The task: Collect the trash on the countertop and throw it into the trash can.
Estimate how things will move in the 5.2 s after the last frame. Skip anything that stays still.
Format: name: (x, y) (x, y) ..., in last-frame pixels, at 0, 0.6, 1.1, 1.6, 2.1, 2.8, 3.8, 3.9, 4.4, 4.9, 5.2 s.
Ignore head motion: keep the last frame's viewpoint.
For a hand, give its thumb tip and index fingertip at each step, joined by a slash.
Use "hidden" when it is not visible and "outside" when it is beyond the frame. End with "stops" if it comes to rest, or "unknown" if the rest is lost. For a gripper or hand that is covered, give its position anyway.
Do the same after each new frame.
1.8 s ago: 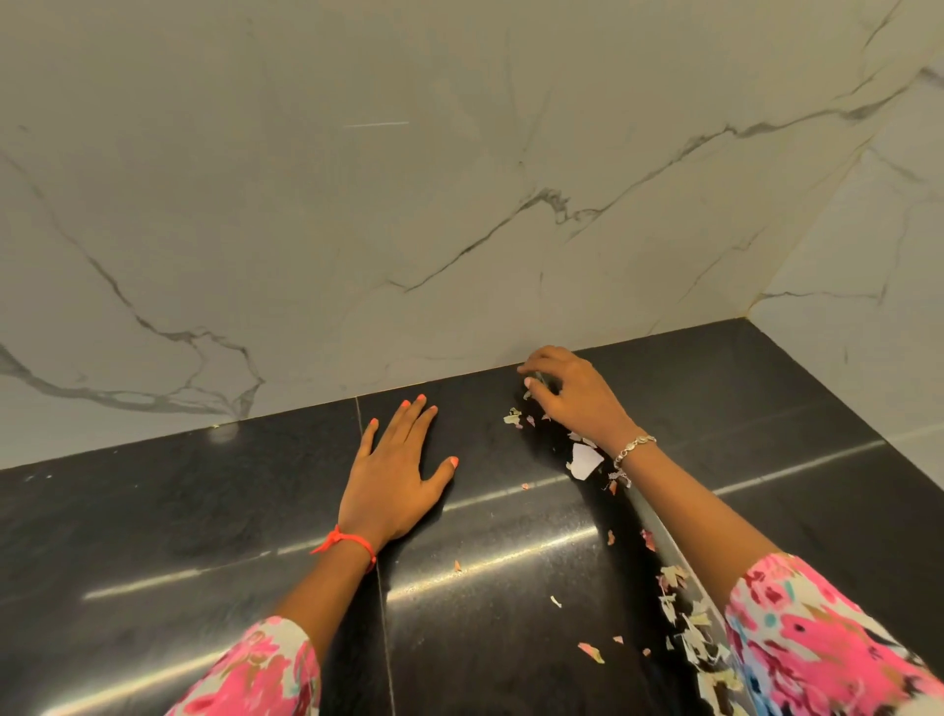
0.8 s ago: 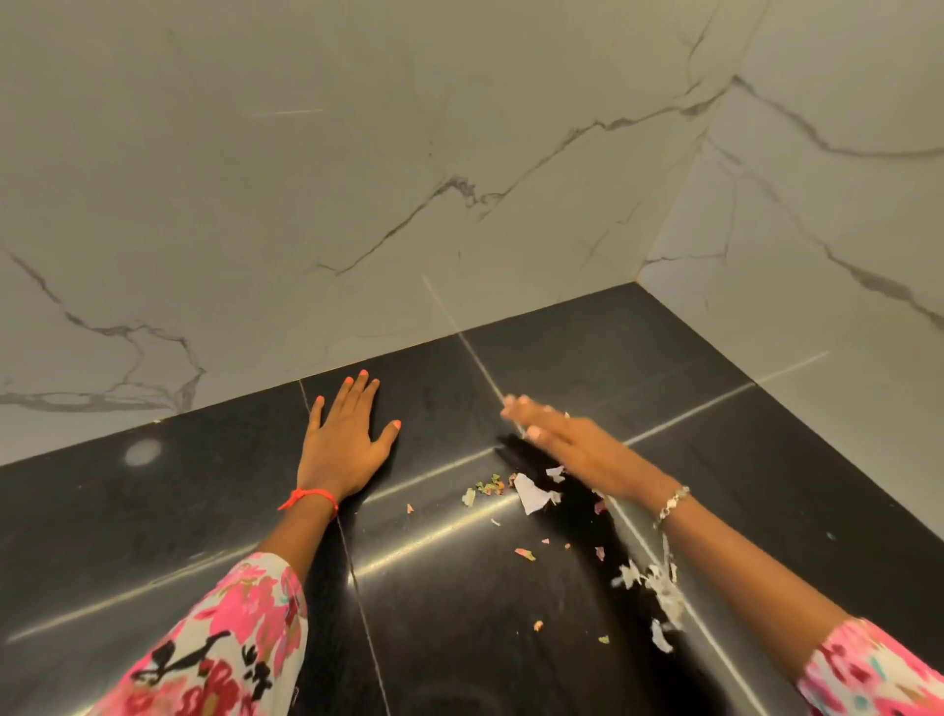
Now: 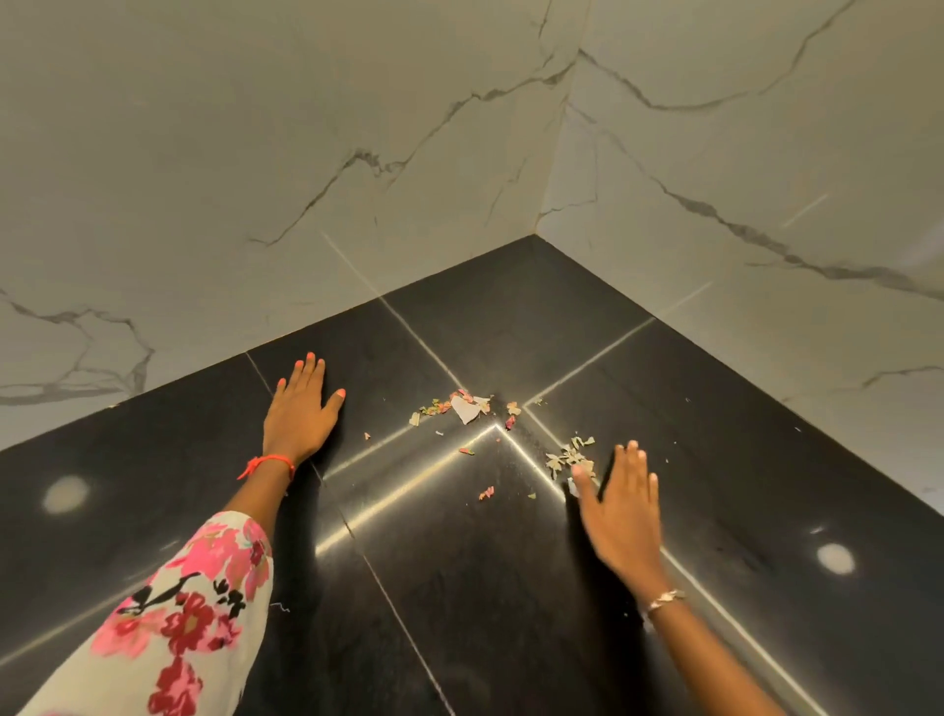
paper and peel scraps: (484, 416) (474, 419) (441, 415) (482, 456) (514, 464) (514, 464) (495, 472) (492, 473) (487, 500) (452, 495) (430, 492)
left hand: (338, 388)/(317, 357) (339, 396)/(321, 362) (338, 394)/(319, 360) (470, 428)/(438, 401) (457, 411)/(455, 386) (450, 412)/(457, 381) (452, 409)/(458, 381) (453, 411)/(459, 385) (427, 467)/(446, 449) (446, 469)/(473, 447) (426, 465)/(445, 448)
right hand: (577, 466)/(622, 445) (496, 428)/(539, 394) (432, 417)/(436, 383) (590, 467)/(596, 437) (646, 465)/(691, 447) (603, 425)/(619, 387) (469, 470)/(476, 421) (478, 476)/(475, 437) (514, 517)/(492, 502) (439, 494)/(425, 463) (482, 393)/(466, 377)

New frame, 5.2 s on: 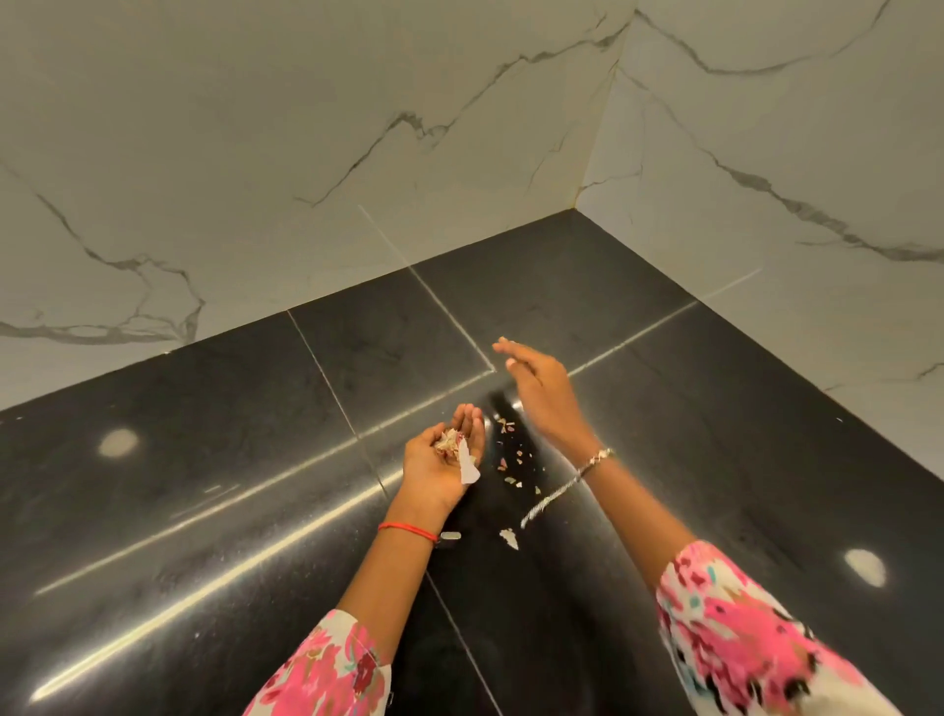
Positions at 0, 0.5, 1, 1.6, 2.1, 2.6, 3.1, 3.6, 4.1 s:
paper and peel scraps: (456, 450) (437, 475) (425, 507) (427, 532) (454, 552) (437, 552) (398, 568) outside outside
left hand: (453, 425)/(473, 409) (432, 446)/(446, 430) (423, 478)/(433, 464) (422, 506)/(437, 488) (452, 521)/(471, 509) (437, 522)/(450, 508) (397, 536)/(407, 521) outside outside
right hand: (511, 359)/(496, 342) (522, 466)/(501, 442) (458, 536)/(457, 479) (524, 590)/(512, 586) (479, 545)/(469, 528) (492, 459)/(476, 442) (447, 488)/(429, 448) (533, 598)/(543, 532) (471, 635)/(444, 578)

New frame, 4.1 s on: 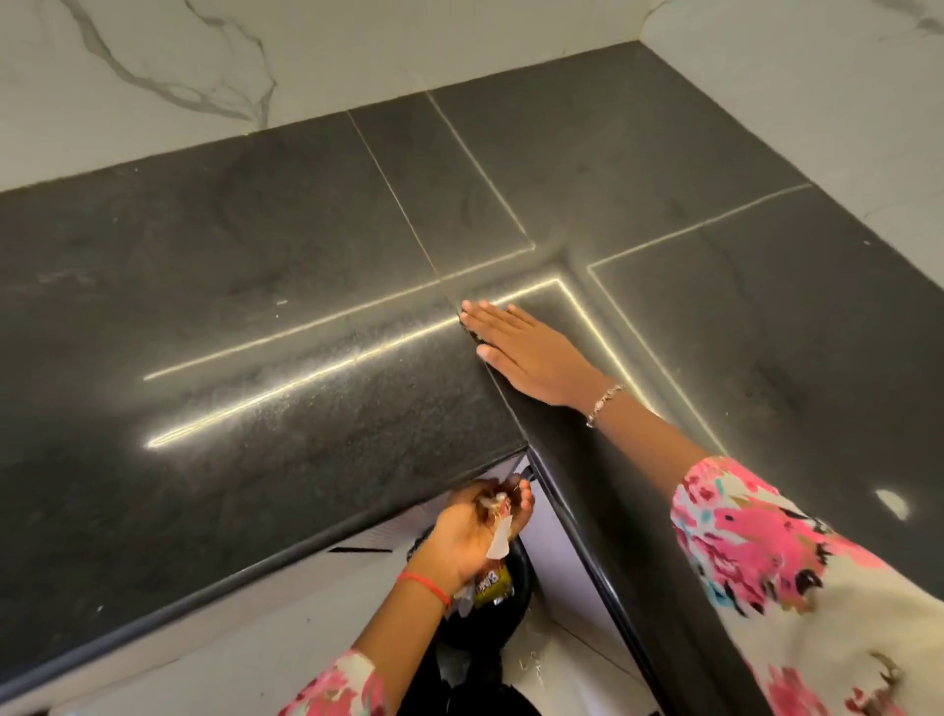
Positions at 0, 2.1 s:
paper and peel scraps: (497, 520) (467, 593)
left hand: (507, 482)/(523, 482) (468, 548)/(456, 544)
right hand: (484, 344)/(467, 307) (497, 570)/(507, 562)

